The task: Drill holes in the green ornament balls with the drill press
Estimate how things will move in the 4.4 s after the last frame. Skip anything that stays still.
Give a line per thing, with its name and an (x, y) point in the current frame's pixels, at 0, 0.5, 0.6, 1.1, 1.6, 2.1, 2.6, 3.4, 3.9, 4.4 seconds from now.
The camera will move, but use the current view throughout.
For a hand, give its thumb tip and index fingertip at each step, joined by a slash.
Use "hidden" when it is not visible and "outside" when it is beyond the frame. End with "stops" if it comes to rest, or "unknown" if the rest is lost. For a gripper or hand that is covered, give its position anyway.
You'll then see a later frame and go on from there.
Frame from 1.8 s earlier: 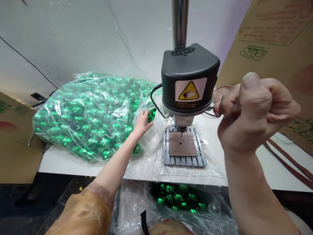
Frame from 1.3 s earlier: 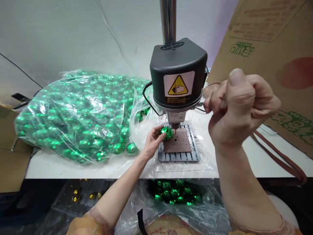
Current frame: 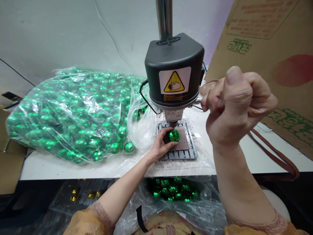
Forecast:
metal drill press feed lever: (200, 102) (200, 103) (200, 103) (199, 107) (199, 109) (197, 101) (202, 92) (202, 93) (199, 101) (199, 102)
shiny green ornament ball: (174, 136) (174, 136) (175, 136) (174, 136) (175, 136) (173, 157) hidden hidden hidden hidden
shiny green ornament ball: hidden hidden hidden hidden hidden hidden hidden (151, 126) (164, 130) (170, 132)
left hand: (179, 142)/(173, 130) (178, 142)/(173, 130) (178, 142)/(173, 130) (179, 142)/(173, 130) (179, 142)/(173, 130) (179, 165)/(171, 151) (143, 127)/(149, 123) (149, 121)/(149, 118) (161, 126)/(161, 122) (173, 135)/(168, 124)
right hand: (229, 73)/(220, 108) (220, 100)/(229, 126) (220, 102)/(226, 127) (213, 115)/(219, 133) (209, 121)/(218, 139) (226, 65)/(224, 103) (226, 67)/(221, 105) (227, 68)/(219, 105) (230, 69)/(219, 106) (232, 70)/(221, 106)

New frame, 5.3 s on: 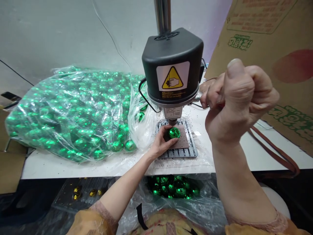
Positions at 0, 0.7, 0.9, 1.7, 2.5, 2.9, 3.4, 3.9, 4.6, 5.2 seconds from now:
metal drill press feed lever: (198, 99) (199, 101) (199, 102) (198, 106) (197, 98) (198, 97) (197, 98) (199, 100) stops
shiny green ornament ball: hidden hidden hidden hidden hidden (142, 114) (156, 130) (165, 132) (172, 133) (173, 134)
left hand: (179, 138)/(172, 128) (178, 140)/(172, 129) (179, 139)/(172, 128) (179, 139)/(172, 128) (158, 149)/(163, 144) (142, 119)/(145, 113) (154, 125)/(156, 123) (166, 132)/(166, 125) (177, 139)/(171, 127) (178, 140)/(172, 128)
right hand: (231, 67)/(223, 105) (220, 101)/(225, 126) (217, 104)/(223, 128) (214, 114)/(220, 133) (228, 58)/(220, 98) (230, 59)/(217, 100) (231, 59)/(222, 99) (230, 62)/(226, 98) (231, 61)/(229, 100) (227, 89)/(224, 121)

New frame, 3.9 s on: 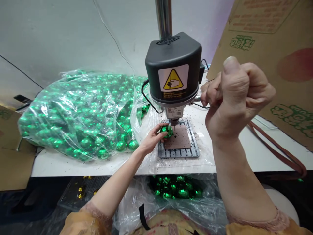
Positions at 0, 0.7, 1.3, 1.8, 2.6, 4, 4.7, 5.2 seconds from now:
metal drill press feed lever: (199, 99) (199, 98) (198, 100) (199, 102) (199, 105) (198, 87) (197, 95) (199, 97)
shiny green ornament ball: (167, 132) (174, 133) (175, 134) (176, 134) (176, 134) hidden hidden hidden
shiny green ornament ball: hidden hidden hidden hidden hidden hidden (163, 130) (170, 133)
left hand: (168, 132)/(168, 125) (179, 138)/(173, 127) (180, 139)/(174, 128) (180, 140)/(174, 128) (180, 139)/(174, 128) (150, 110)/(151, 105) (166, 132)/(162, 124) (174, 137)/(172, 127)
right hand: (227, 63)/(225, 97) (227, 62)/(227, 99) (225, 89)/(223, 119) (216, 104)/(220, 126) (214, 112)/(220, 132) (222, 51)/(220, 91) (226, 52)/(225, 90) (224, 52)/(224, 91)

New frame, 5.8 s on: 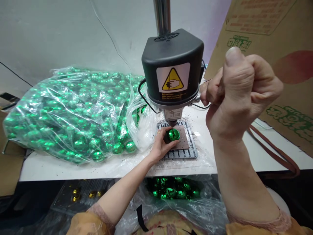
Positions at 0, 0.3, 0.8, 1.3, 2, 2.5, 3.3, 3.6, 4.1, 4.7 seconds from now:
metal drill press feed lever: (199, 99) (197, 99) (199, 102) (199, 105) (198, 99) (199, 95) (199, 86) (200, 90) (199, 99) (199, 99)
shiny green ornament ball: (174, 135) (174, 135) (174, 135) (174, 135) (174, 135) (176, 192) hidden hidden hidden hidden
shiny green ornament ball: hidden hidden hidden hidden hidden hidden (144, 110) (152, 129) (167, 133) (173, 135)
left hand: (179, 140)/(172, 129) (179, 140)/(173, 129) (179, 140)/(173, 129) (179, 140)/(173, 130) (180, 139)/(173, 128) (179, 204)/(185, 200) (147, 115)/(148, 107) (153, 127)/(152, 121) (171, 137)/(165, 127) (178, 140)/(173, 130)
right hand: (228, 56)/(226, 97) (228, 68)/(227, 107) (221, 98)/(225, 125) (215, 113)/(222, 132) (224, 76)/(222, 109) (229, 47)/(230, 90) (224, 50)/(220, 92) (230, 50)/(223, 93) (229, 50)/(228, 92) (231, 51)/(231, 93)

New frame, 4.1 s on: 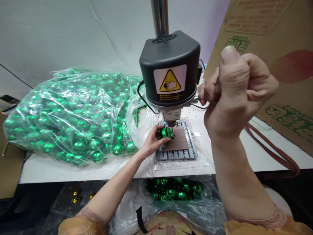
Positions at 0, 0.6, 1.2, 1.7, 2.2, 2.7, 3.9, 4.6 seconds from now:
metal drill press feed lever: (197, 100) (197, 100) (196, 102) (197, 103) (197, 107) (196, 100) (198, 90) (195, 98)
shiny green ornament ball: (167, 133) (172, 136) (174, 136) (174, 135) (174, 136) (172, 137) hidden hidden
left hand: (171, 138)/(165, 128) (177, 141)/(172, 130) (179, 141)/(171, 129) (179, 141)/(172, 131) (179, 141)/(172, 130) (179, 142)/(170, 131) (146, 109)/(143, 112) (162, 130)/(160, 123)
right hand: (225, 51)/(225, 93) (227, 53)/(228, 94) (223, 75)/(226, 112) (217, 104)/(221, 128) (212, 117)/(219, 135) (220, 57)/(221, 95) (224, 56)/(219, 96) (226, 57)/(219, 95)

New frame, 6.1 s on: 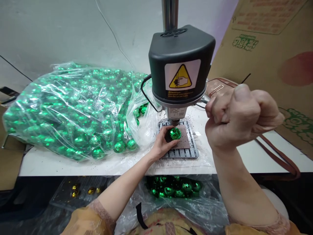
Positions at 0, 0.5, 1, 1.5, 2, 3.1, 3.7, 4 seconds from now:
shiny green ornament ball: (175, 134) (175, 134) (175, 134) (174, 146) hidden hidden hidden hidden
shiny green ornament ball: hidden hidden hidden hidden hidden (167, 131) (174, 134) (175, 134)
left hand: (179, 140)/(173, 128) (180, 140)/(173, 128) (180, 140)/(173, 128) (182, 154)/(174, 141) (151, 134)/(155, 130) (169, 133)/(162, 124) (179, 140)/(173, 128) (179, 140)/(173, 128)
right hand: (234, 91)/(233, 122) (224, 109)/(229, 131) (217, 120)/(224, 136) (240, 46)/(238, 91) (242, 47)/(238, 93) (241, 49)/(235, 93) (241, 50)/(236, 95) (239, 66)/(236, 109)

